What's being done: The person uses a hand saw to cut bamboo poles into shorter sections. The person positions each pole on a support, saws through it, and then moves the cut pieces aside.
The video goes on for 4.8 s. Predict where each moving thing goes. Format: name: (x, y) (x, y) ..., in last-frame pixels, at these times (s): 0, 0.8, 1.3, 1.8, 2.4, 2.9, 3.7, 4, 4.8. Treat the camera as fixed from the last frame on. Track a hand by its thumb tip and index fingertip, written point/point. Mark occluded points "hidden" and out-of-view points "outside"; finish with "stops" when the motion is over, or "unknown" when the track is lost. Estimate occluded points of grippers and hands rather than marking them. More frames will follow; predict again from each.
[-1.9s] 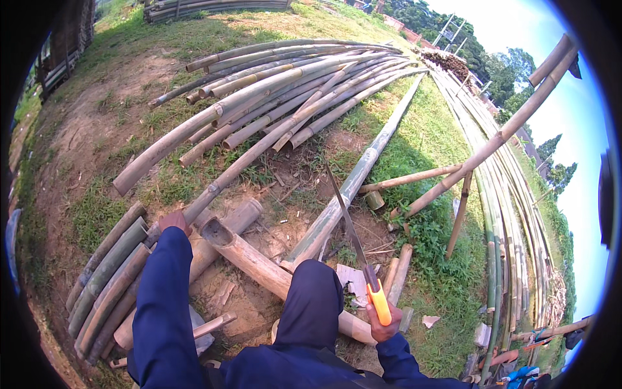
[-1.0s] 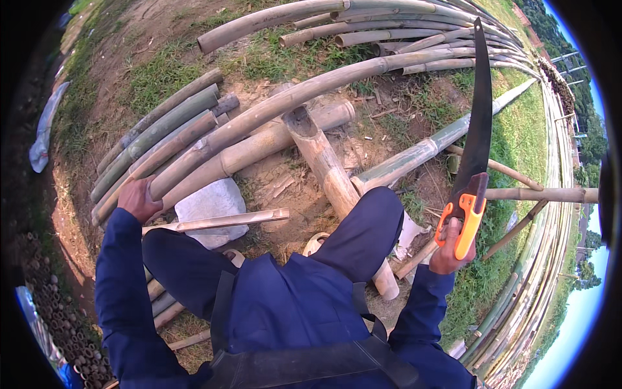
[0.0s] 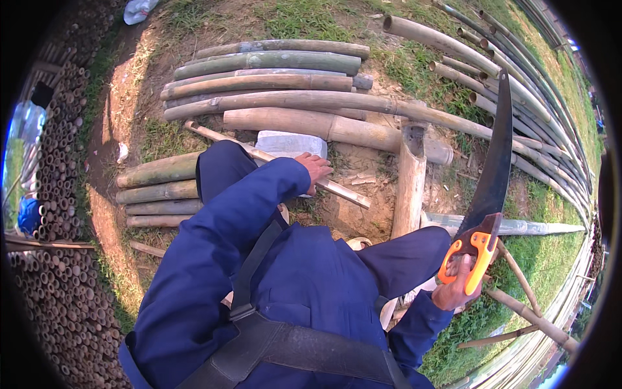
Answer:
hand saw with orange handle: (491, 190) (501, 198) (498, 185) (494, 174) (474, 153) (469, 155) (474, 173) (478, 176) (499, 192)
split bamboo measuring strip: (277, 162) (286, 152) (295, 167) (296, 162) (239, 205) (239, 205) (239, 205) (239, 205) (285, 145)
short thin bamboo piece: (150, 250) (150, 250) (150, 250) (150, 250) (150, 250) (150, 250) (175, 249) (182, 246) (159, 250)
left hand: (309, 188)/(326, 170) (326, 176)/(320, 151) (335, 197)/(335, 182) (350, 204)/(351, 199) (239, 173)/(231, 163) (222, 261)/(215, 268) (216, 221)/(207, 235) (213, 223)/(203, 239) (331, 149)/(333, 136)
right hand: (469, 255)/(466, 256) (475, 262)/(465, 271) (475, 255)/(468, 262) (473, 253)/(465, 259) (462, 229)/(452, 244) (467, 226)/(463, 222) (469, 241)/(467, 236) (468, 244)/(461, 251) (475, 260)/(468, 265)

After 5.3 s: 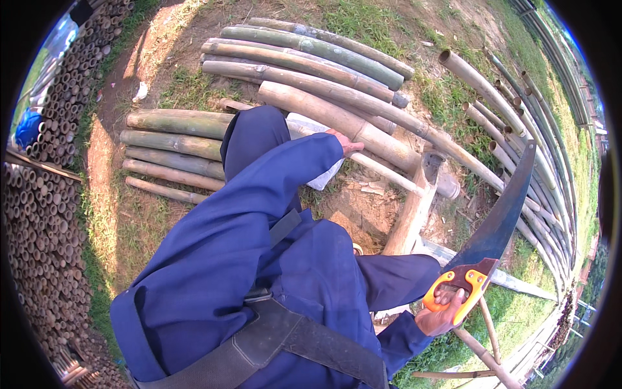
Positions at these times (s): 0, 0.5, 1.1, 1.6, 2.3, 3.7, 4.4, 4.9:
hand saw with orange handle: (494, 233) (498, 238) (496, 243) (452, 226) (436, 173) (424, 185) (443, 141) (443, 140)
long tan bamboo pole: (418, 126) (418, 126) (418, 126) (418, 126) (433, 138) (428, 137) (436, 140) (438, 141)
split bamboo measuring strip: (326, 139) (309, 117) (318, 81) (342, 86) (365, 95) (353, 92) stops
left hand: (346, 155)/(357, 149) (346, 149)/(348, 124) (367, 119)/(366, 96) (363, 108)/(364, 88) (384, 127)/(388, 99) (380, 119)/(380, 109) (383, 118)/(387, 107) (385, 118)/(386, 106)
right hand: (462, 292)/(453, 297) (464, 291)/(452, 299) (457, 297)/(449, 302) (425, 288)/(422, 294) (415, 217)/(417, 213) (403, 234)/(405, 230) (421, 183)/(420, 190) (419, 183)/(418, 191)

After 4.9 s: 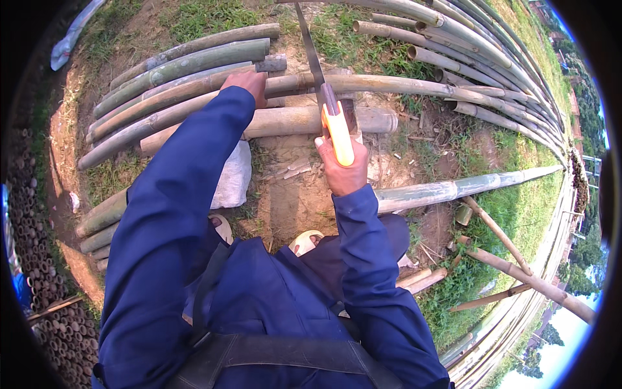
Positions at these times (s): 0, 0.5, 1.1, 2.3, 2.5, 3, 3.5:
hand saw with orange handle: (322, 86) (322, 86) (323, 90) (328, 157) (326, 135) (321, 89) (320, 92)
split bamboo measuring strip: (194, 105) (194, 105) (194, 107) (192, 110) (191, 109) (176, 153) (176, 153)
left hand: (259, 98)/(256, 84) (258, 96)/(256, 86) (259, 100)/(256, 88) (256, 103)/(251, 86) (258, 101)/(255, 86) (270, 124)/(264, 82) (252, 98)/(249, 89)
right hand: (319, 151)/(324, 159) (320, 149)/(325, 156) (318, 153)/(320, 159) (328, 226)/(332, 222) (327, 198)/(331, 201) (317, 144)/(321, 146) (317, 151)/(321, 145)

